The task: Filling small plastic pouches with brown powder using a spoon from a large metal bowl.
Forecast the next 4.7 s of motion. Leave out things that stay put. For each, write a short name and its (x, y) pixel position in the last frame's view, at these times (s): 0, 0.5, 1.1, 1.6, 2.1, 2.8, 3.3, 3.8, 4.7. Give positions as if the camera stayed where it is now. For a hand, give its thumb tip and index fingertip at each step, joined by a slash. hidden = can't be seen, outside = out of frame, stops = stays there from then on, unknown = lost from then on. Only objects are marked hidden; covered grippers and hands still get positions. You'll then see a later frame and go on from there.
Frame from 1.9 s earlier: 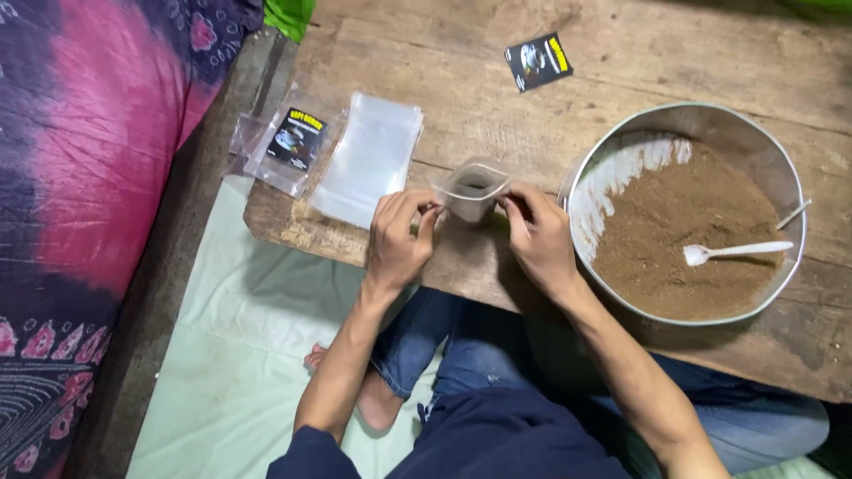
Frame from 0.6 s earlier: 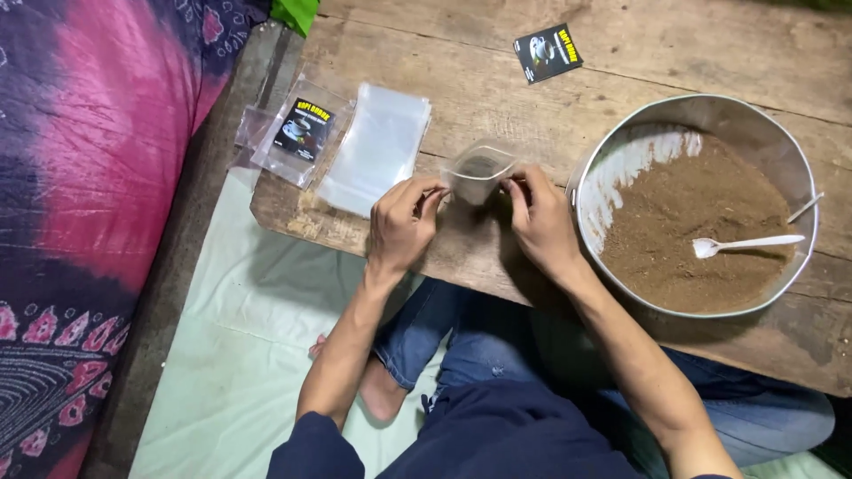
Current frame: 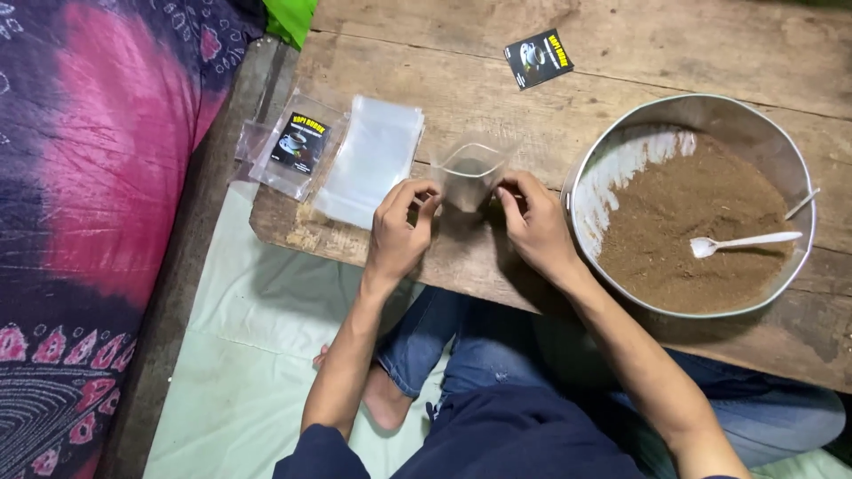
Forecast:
clear plastic pouch with brown powder: (469, 180) (472, 214) (462, 193) (465, 187) (471, 186) (540, 130) (666, 108) (730, 109) (703, 123)
left hand: (439, 196)/(441, 193) (463, 211)/(460, 178) (478, 227)/(435, 150) (473, 224)/(433, 148) (469, 227)/(438, 163) (546, 232)/(489, 126) (662, 201)/(617, 107) (681, 214)/(667, 97) (652, 201)/(646, 109)
right hand: (499, 191)/(495, 184) (483, 217)/(480, 180) (471, 226)/(484, 159) (461, 229)/(482, 164) (470, 225)/(478, 181) (539, 227)/(583, 133) (657, 206)/(720, 127) (683, 196)/(734, 162) (672, 199)/(700, 168)

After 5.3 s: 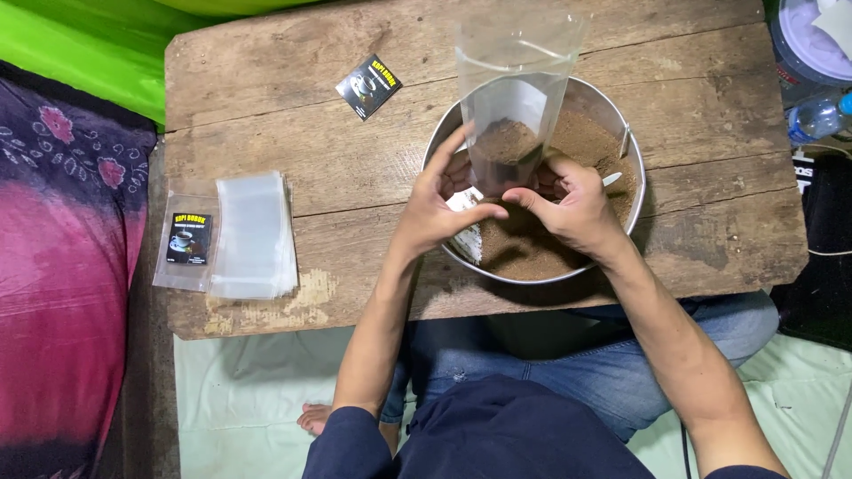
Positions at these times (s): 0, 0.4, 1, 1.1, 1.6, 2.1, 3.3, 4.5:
clear plastic pouch with brown powder: (511, 113) (510, 137) (502, 136) (503, 136) (498, 165) (489, 159) (520, 156) (514, 151)
left hand: (504, 213)/(470, 116) (500, 204)/(480, 143) (507, 218)/(492, 172) (509, 212)/(494, 171) (493, 201)/(495, 158) (491, 192)/(488, 165) (501, 209)/(490, 174) (511, 218)/(495, 149)
right hand: (512, 195)/(522, 173) (503, 220)/(511, 172) (500, 216)/(517, 164) (499, 212)/(514, 161) (491, 206)/(501, 154) (493, 204)/(507, 147) (504, 202)/(509, 188) (505, 194)/(507, 187)

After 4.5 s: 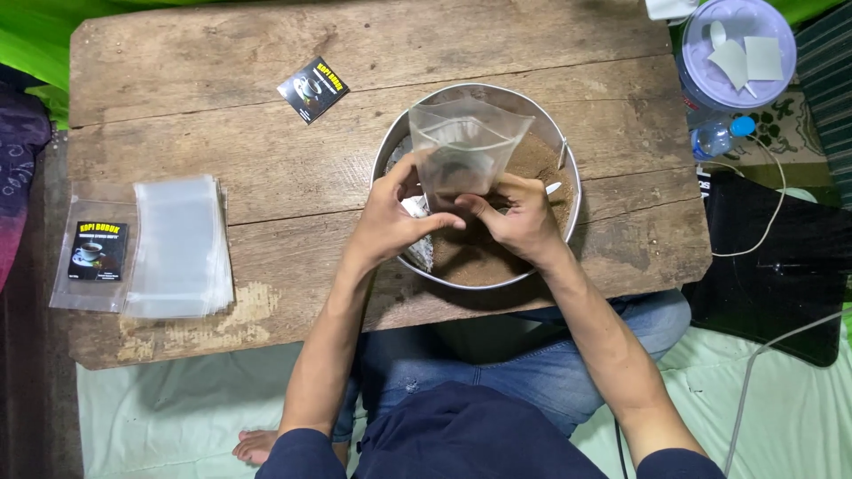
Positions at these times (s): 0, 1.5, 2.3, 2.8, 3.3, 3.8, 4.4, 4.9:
clear plastic pouch with brown powder: (463, 156) (451, 193) (457, 229) (472, 192) (447, 172) (422, 129) (422, 129) (423, 140)
left hand: (462, 223)/(445, 154) (458, 219)/(449, 163) (462, 208)/(450, 183) (444, 200)/(445, 182) (443, 206)/(444, 179) (450, 198)/(436, 171) (456, 210)/(431, 150) (448, 201)/(436, 165)
right hand: (456, 199)/(458, 192) (455, 197)/(467, 173) (449, 224)/(443, 178) (448, 213)/(449, 156) (446, 216)/(452, 179) (450, 219)/(457, 174) (445, 225)/(458, 189) (449, 219)/(450, 170)

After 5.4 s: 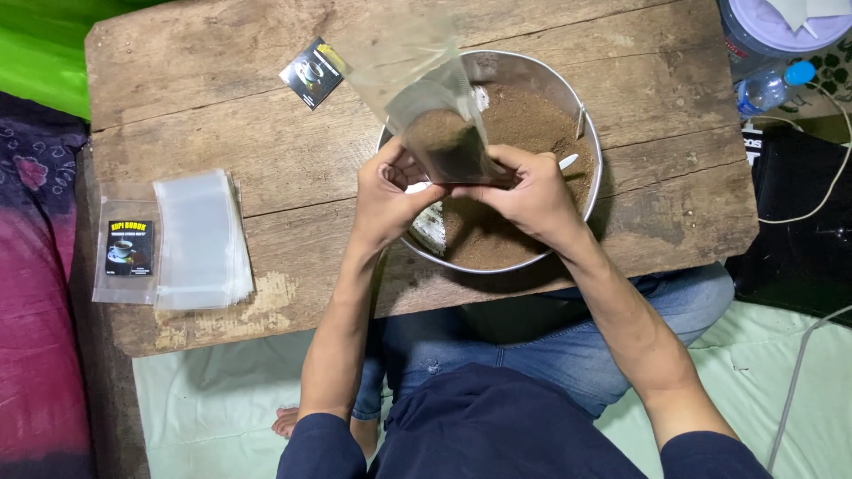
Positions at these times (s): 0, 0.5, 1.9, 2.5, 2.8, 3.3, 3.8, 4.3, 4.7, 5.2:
clear plastic pouch with brown powder: (426, 109) (442, 118) (452, 136) (460, 137) (453, 135) (465, 132) (472, 135) (460, 145) stops
left hand: (459, 186)/(439, 134) (460, 191)/(450, 154) (462, 179)/(455, 160) (456, 185)/(451, 166) (458, 187)/(449, 170) (465, 190)/(457, 167) (467, 193)/(456, 177) (462, 189)/(447, 174) (455, 184)/(442, 177) (464, 183)/(455, 172)
right hand: (454, 193)/(467, 168) (456, 199)/(459, 141) (466, 193)/(465, 175) (463, 186)/(471, 165) (468, 191)/(478, 172) (467, 182)/(479, 169) (471, 181)/(479, 165) (463, 189)/(470, 160) (466, 188)/(475, 166) (474, 176)/(489, 183)

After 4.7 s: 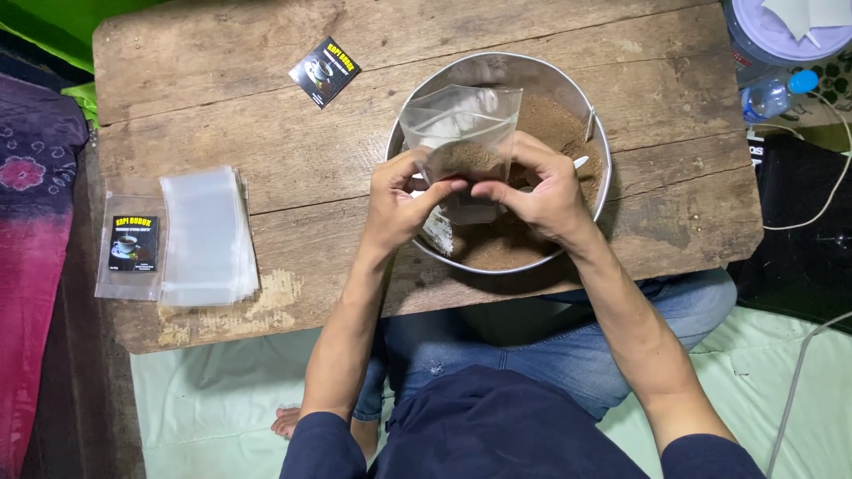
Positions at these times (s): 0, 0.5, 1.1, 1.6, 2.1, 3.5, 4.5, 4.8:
clear plastic pouch with brown powder: (463, 146) (468, 147) (470, 117) (482, 151) (471, 142) (468, 152) (519, 110) (508, 102)
left hand: (460, 183)/(447, 176) (469, 182)/(460, 171) (482, 186)/(466, 150) (467, 181)/(457, 155) (475, 192)/(454, 141) (449, 185)/(451, 181) (457, 172)/(451, 152) (440, 145)/(415, 158)
right hand: (471, 187)/(480, 165) (479, 175)/(493, 182) (474, 178)/(491, 164) (476, 182)/(479, 160) (485, 184)/(483, 155) (473, 177)/(483, 153) (506, 155)/(517, 150) (496, 155)/(508, 139)

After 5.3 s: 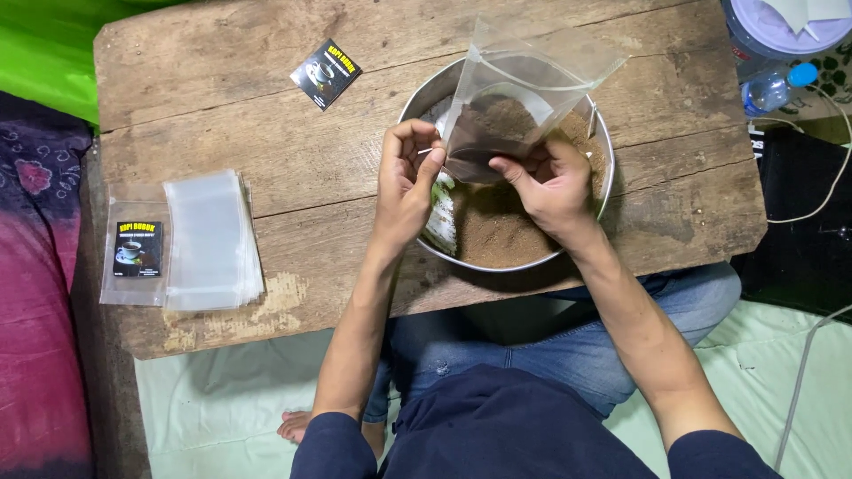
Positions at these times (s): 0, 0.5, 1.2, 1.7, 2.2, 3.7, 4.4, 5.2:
clear plastic pouch with brown powder: (510, 106) (513, 109) (508, 111) (476, 182) (477, 200) (468, 159) (468, 153) (497, 164)
left hand: (443, 147)/(433, 125) (451, 154)/(455, 136) (475, 181)/(449, 136) (472, 181)/(471, 152) (485, 194)/(476, 152) (463, 185)/(462, 183) (469, 180)/(468, 171) (470, 192)/(464, 132)
right hand: (501, 162)/(514, 139) (503, 165)/(520, 138) (491, 178)/(502, 163) (478, 181)/(485, 156) (482, 178)/(480, 161) (481, 184)/(483, 154) (484, 182)/(489, 156) (477, 197)/(476, 161)

